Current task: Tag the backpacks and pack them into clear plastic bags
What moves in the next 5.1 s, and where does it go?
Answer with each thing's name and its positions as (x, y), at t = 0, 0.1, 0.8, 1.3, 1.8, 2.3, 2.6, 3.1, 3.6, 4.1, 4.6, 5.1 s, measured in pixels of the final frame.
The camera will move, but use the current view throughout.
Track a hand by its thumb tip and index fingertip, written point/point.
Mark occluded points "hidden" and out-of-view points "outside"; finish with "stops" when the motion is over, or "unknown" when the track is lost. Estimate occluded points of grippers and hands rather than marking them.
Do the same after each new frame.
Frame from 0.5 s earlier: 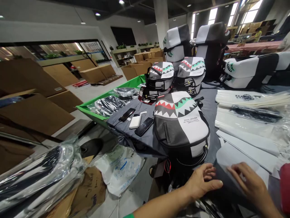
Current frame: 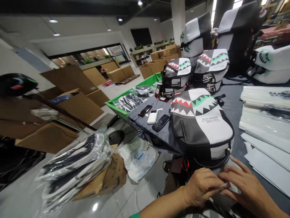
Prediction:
black and white shark-teeth backpack: (201, 126) (201, 126) (201, 126) (201, 126) (200, 125) (200, 126) (201, 127) (202, 127) (200, 115) (203, 115) (203, 119) (204, 121)
white wrapping paper sheet: (225, 185) (212, 184) (189, 162) (211, 169) (227, 161) (222, 166) (213, 167) (215, 168) (206, 152) (200, 143) (204, 156) (204, 161)
left hand: (223, 194)/(224, 189) (212, 181)/(214, 179) (188, 158)/(188, 160) (208, 170)/(207, 167) (209, 168)/(213, 165) (208, 169)/(211, 168) (204, 171)/(206, 167) (206, 175)/(198, 168) (188, 150)/(186, 142) (185, 130)/(184, 136) (185, 142)/(185, 145) (189, 151)/(190, 154)
right hand: (222, 187)/(220, 179) (219, 181)/(220, 180) (216, 166)/(203, 162) (224, 174)/(224, 165) (225, 148)/(229, 149) (227, 161)/(219, 158) (226, 162)/(221, 160) (226, 161)/(227, 167) (225, 142)/(223, 141) (221, 140)/(227, 141) (222, 153)/(218, 152) (223, 153)/(218, 155)

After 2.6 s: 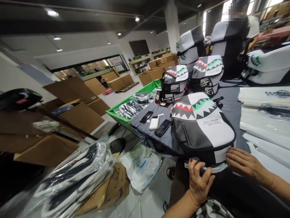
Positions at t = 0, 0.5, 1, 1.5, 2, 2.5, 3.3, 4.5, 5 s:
black and white shark-teeth backpack: (203, 130) (203, 130) (200, 118) (203, 118) (204, 122) (205, 124) (203, 128) (204, 128) (204, 130)
white wrapping paper sheet: (217, 168) (219, 170) (207, 151) (208, 138) (209, 150) (209, 156) (209, 166) (210, 168) (212, 169)
left hand: (210, 175)/(211, 170) (212, 178)/(203, 171) (191, 153)/(189, 145) (188, 134)/(188, 140) (188, 145)/(188, 148) (193, 154)/(194, 157) (201, 166)/(199, 156) (199, 174)/(190, 168) (199, 174)/(194, 171)
right hand: (230, 163)/(225, 162) (230, 162)/(232, 168) (226, 142)/(225, 142) (222, 141)/(228, 142) (225, 153)/(221, 153) (226, 154)/(221, 156) (219, 158)/(212, 157) (223, 158)/(224, 164) (224, 157)/(226, 165)

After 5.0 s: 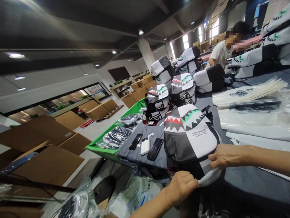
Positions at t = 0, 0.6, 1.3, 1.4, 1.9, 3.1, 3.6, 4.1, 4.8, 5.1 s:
black and white shark-teeth backpack: (192, 139) (195, 141) (195, 140) (194, 139) (198, 140) (196, 131) (195, 132) (197, 132) stops
white wrapping paper sheet: (209, 177) (209, 182) (217, 173) (218, 169) (212, 177) (227, 154) stops
left hand: (200, 188)/(195, 186) (200, 198)/(202, 196) (219, 181)/(218, 190) (220, 181)/(217, 187) (199, 175)/(200, 176) (227, 156)/(227, 161) (226, 158)/(225, 158) (236, 170)/(228, 159) (226, 161)/(227, 162) unknown
right hand: (215, 160)/(220, 168) (228, 170)/(228, 169) (222, 160)/(223, 165) (223, 160)/(224, 163) (217, 172)/(216, 171) unknown

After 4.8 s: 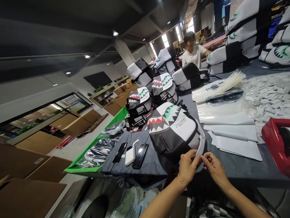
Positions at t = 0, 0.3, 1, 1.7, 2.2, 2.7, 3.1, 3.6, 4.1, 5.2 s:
black and white shark-teeth backpack: (174, 130) (175, 130) (174, 132) (175, 135) (174, 131) (173, 134) (171, 136) (174, 134) (175, 136) (180, 150)
white wrapping paper sheet: (200, 149) (201, 149) (202, 146) (198, 155) (196, 155) (195, 159) (191, 165) (194, 162) (195, 162) hidden
right hand: (202, 157)/(203, 161) (200, 156)/(201, 159) (204, 159)/(206, 162) (192, 164)/(190, 164) (191, 163)/(190, 162) (205, 151)/(207, 146) (204, 142)/(204, 138) (195, 144)/(204, 142) (201, 140)/(205, 143) (172, 187)/(158, 176)

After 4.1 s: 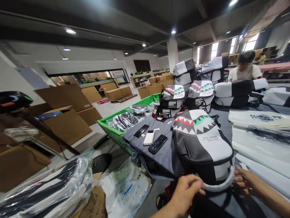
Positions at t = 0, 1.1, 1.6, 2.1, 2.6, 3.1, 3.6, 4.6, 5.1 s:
black and white shark-teeth backpack: (203, 147) (211, 165) (212, 158) (210, 148) (212, 149) (213, 155) (215, 156) (207, 150) (209, 156)
right hand: (229, 168)/(233, 174) (189, 194)/(179, 174) unknown

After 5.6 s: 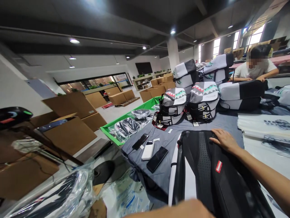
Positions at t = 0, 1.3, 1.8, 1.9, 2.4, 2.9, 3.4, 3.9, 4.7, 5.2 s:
black and white shark-teeth backpack: (215, 176) (199, 145) (196, 139) (196, 138) (224, 175) (223, 193) (225, 188) (221, 177) (221, 170) (216, 167)
left hand: (205, 188)/(203, 184) (203, 145)/(188, 131) unknown

